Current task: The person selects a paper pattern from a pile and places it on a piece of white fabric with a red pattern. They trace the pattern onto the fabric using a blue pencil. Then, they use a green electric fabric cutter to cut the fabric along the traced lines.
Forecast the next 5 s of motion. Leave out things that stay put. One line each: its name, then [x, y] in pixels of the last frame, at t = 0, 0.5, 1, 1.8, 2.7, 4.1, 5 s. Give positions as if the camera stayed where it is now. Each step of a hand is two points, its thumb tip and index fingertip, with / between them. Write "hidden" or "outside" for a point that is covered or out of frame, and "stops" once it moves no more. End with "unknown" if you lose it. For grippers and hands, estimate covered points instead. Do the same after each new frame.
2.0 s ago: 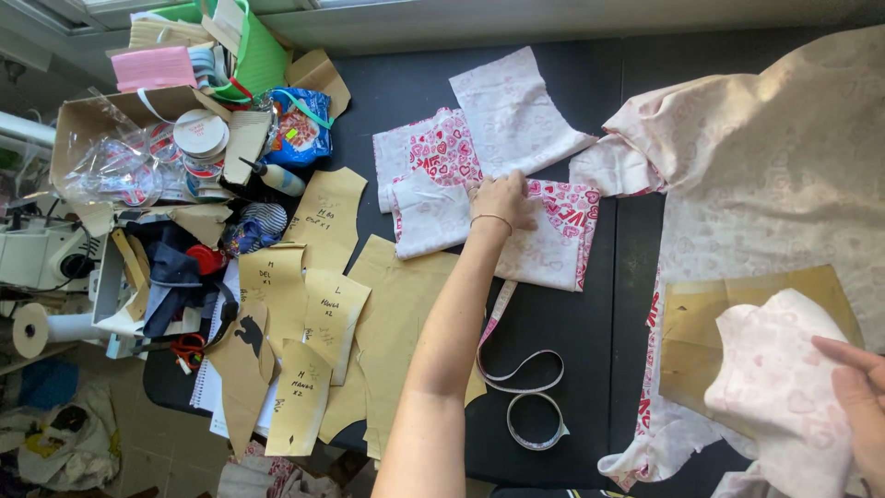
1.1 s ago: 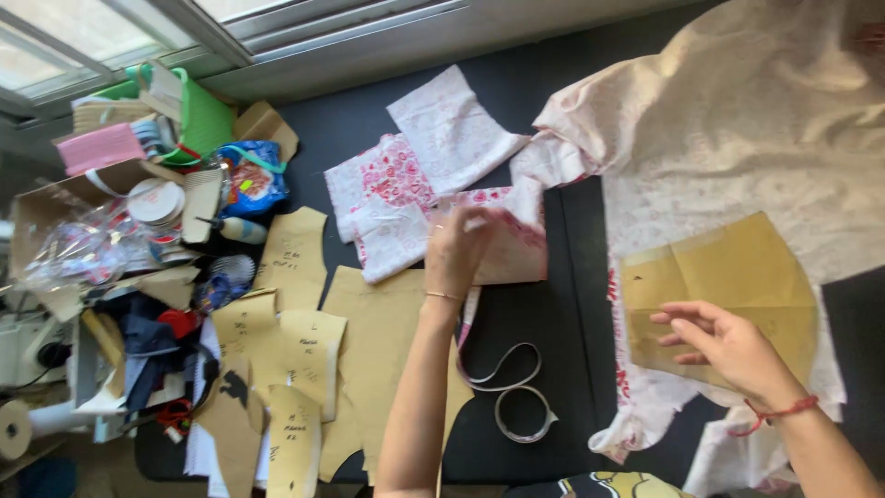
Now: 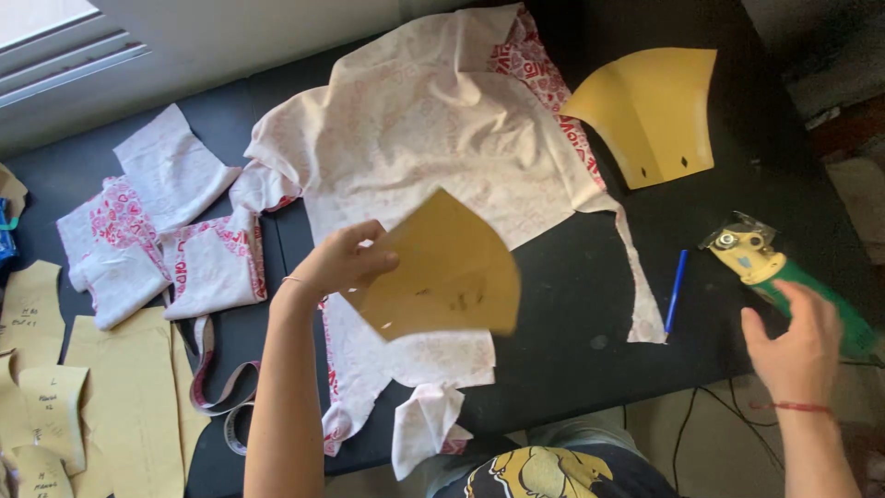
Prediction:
green electric fabric cutter: [788, 284] [777, 268] [653, 393] [587, 422] [471, 491] [427, 410] [464, 395]
tan paper sleeve pattern: [440, 270] [611, 135] [587, 177] stops
large white heart-print fabric: [422, 159] [422, 159] [422, 159] [422, 159] [434, 232] [431, 245] [441, 233]
crumpled white fabric scrap: [426, 426] [426, 426] [406, 443] [394, 463] [429, 392] stops
left hand: [393, 255]/[369, 254] [614, 175]/[602, 163] [472, 390]/[454, 390] [452, 411]/[450, 422] [409, 396]/[419, 385] [405, 402]/[415, 394] [421, 350]/[424, 339]
right hand: [741, 314]/[771, 283] [759, 298]/[803, 268] [651, 411]/[642, 380] [591, 444]/[590, 401] [463, 496]/[487, 484] [426, 403]/[439, 409] [455, 396]/[477, 388]

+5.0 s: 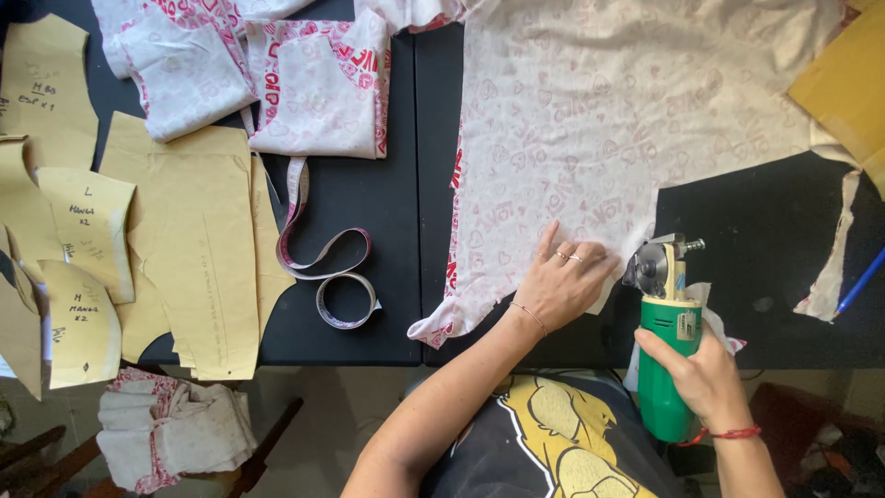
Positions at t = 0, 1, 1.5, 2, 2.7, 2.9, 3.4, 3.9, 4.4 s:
green electric fabric cutter: [668, 336] [688, 286] [710, 245] [710, 199] [737, 121] [730, 80] [696, 69] [646, 78] [597, 87]
large white heart-print fabric: [602, 125] [604, 121] [615, 103] [628, 77] [619, 52] [609, 46] [600, 37] [589, 31] [585, 23]
left hand: [600, 268]/[616, 258] [600, 270]/[619, 267] [603, 271]/[618, 268] [611, 271]/[617, 265] [601, 236]/[612, 230] [585, 188]/[595, 172] [590, 193]/[598, 159] stops
right hand: [643, 331]/[653, 325] [665, 283]/[675, 284] [678, 249]/[689, 242] [680, 204]/[695, 201] [732, 154]/[723, 108] [749, 117]/[719, 70] [720, 105]/[691, 73] [673, 114]/[637, 74] [627, 117]/[601, 93]

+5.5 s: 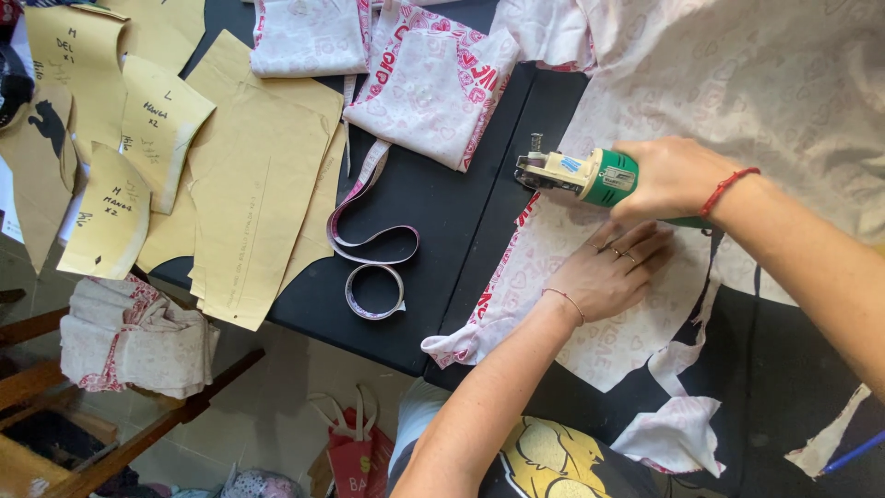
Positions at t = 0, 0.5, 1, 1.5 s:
green electric fabric cutter: [608, 177] [701, 252] [698, 452] [681, 439]
large white heart-print fabric: [705, 118] [709, 187] stops
left hand: [650, 274]/[671, 253] [605, 321]/[609, 329] [576, 399]/[596, 393] [574, 406]/[587, 401]
right hand: [613, 223]/[612, 176] [667, 300]/[671, 257] outside/[704, 453] [673, 478]/[678, 425]

